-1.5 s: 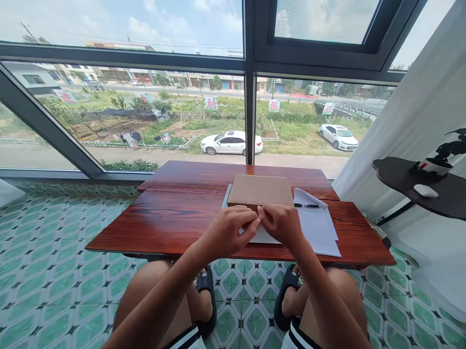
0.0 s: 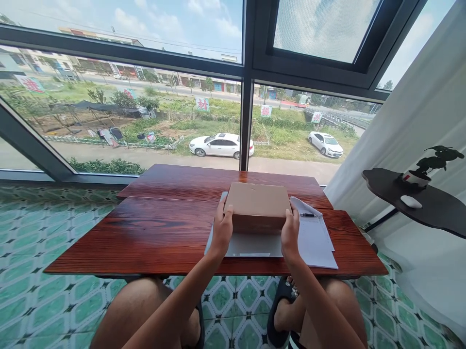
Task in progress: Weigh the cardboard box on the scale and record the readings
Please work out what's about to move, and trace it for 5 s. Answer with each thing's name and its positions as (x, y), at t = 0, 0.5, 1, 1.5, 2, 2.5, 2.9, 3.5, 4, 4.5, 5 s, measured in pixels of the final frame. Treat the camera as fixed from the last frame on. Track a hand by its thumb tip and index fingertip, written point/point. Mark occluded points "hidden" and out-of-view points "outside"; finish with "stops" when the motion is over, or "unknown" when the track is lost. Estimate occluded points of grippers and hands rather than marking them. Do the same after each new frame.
brown cardboard box: (258, 206) (258, 204) (244, 199) (214, 193) (182, 193) (179, 198) (178, 201) (178, 199) (175, 202) (173, 204) (173, 205)
left hand: (230, 205)/(228, 195) (228, 204)/(225, 193) (213, 201)/(212, 188) (179, 196)/(179, 183) (146, 195)/(146, 183) (148, 195)/(144, 186) (147, 196)/(143, 187) (147, 196)/(141, 187) (147, 197)/(141, 189) (145, 202)/(141, 194) (145, 204)/(141, 196)
right hand: (289, 210)/(288, 202) (290, 210)/(289, 200) (275, 201)/(279, 194) (240, 194)/(252, 188) (212, 194)/(225, 187) (206, 201)/(219, 197) (204, 203)/(218, 198) (204, 203)/(218, 197) (201, 202)/(214, 197) (196, 203)/(210, 196) (193, 204)/(209, 196)

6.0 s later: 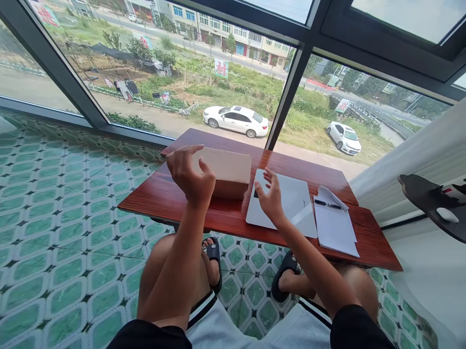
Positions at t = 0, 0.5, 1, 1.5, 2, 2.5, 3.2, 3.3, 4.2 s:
black pen: (328, 205) (328, 205) (328, 205) (328, 205) (328, 205) (328, 203) (378, 205) (375, 214) (370, 215)
left hand: (200, 162)/(202, 148) (250, 178)/(257, 174) (289, 213)/(301, 214) (320, 243)/(323, 244) (341, 256)/(347, 252) (339, 256)/(342, 248) stops
right hand: (257, 181)/(264, 170) (302, 191)/(294, 193) (309, 203)/(303, 208) (338, 202)/(335, 204) (336, 208)/(333, 202) (333, 208)/(332, 205) (352, 201)/(357, 208) (351, 202)/(358, 209) (346, 207)/(349, 216)

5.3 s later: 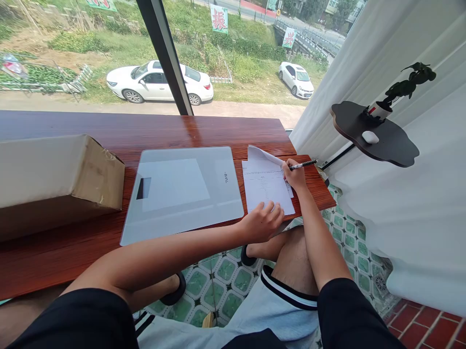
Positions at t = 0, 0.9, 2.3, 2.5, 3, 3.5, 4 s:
black pen: (302, 165) (304, 164) (258, 161) (254, 162) (260, 163) stops
left hand: (276, 224)/(281, 210) (276, 223)/(282, 210) (274, 222)/(279, 211) (273, 222)/(279, 211) (270, 224)/(272, 216) (194, 203)/(212, 188) (9, 187)/(43, 161)
right hand: (284, 163)/(287, 171) (285, 163)/(288, 171) (271, 165)/(268, 160) (268, 167)/(266, 163) (257, 151)/(256, 160) (237, 161)/(239, 173) (235, 165)/(242, 178)

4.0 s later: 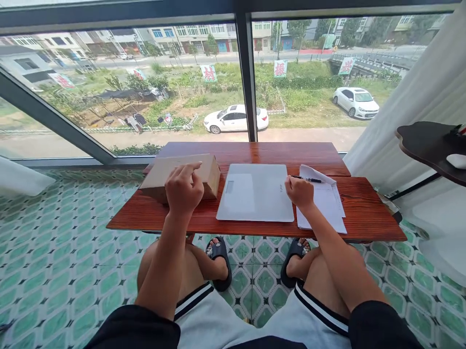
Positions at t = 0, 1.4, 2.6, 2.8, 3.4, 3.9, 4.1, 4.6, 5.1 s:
brown cardboard box: (181, 176) (181, 177) (181, 177) (180, 177) (176, 174) (195, 166) (206, 166) (239, 167) (261, 170)
left hand: (193, 173)/(202, 164) (146, 181)/(137, 175) (152, 183)/(148, 179) (152, 184)/(149, 180) (147, 180)/(142, 174) (166, 175)/(159, 166) (177, 176)/(169, 166) (205, 177)/(203, 166) (226, 177)/(225, 168)
right hand: (288, 178)/(292, 189) (210, 176)/(226, 167) (205, 177)/(207, 169) (202, 177)/(205, 171) (195, 184)/(203, 175) (221, 180)/(225, 171) (232, 180)/(235, 170) (265, 182)/(268, 167) (287, 182)/(287, 174)

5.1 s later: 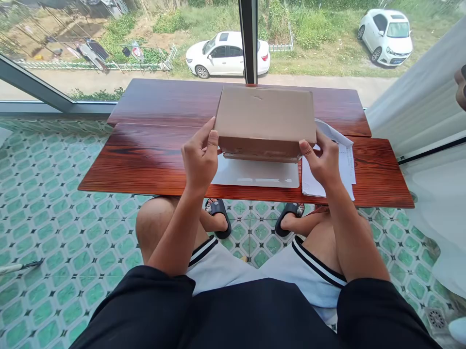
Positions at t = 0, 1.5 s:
left hand: (215, 131)/(215, 119) (224, 139)/(222, 127)

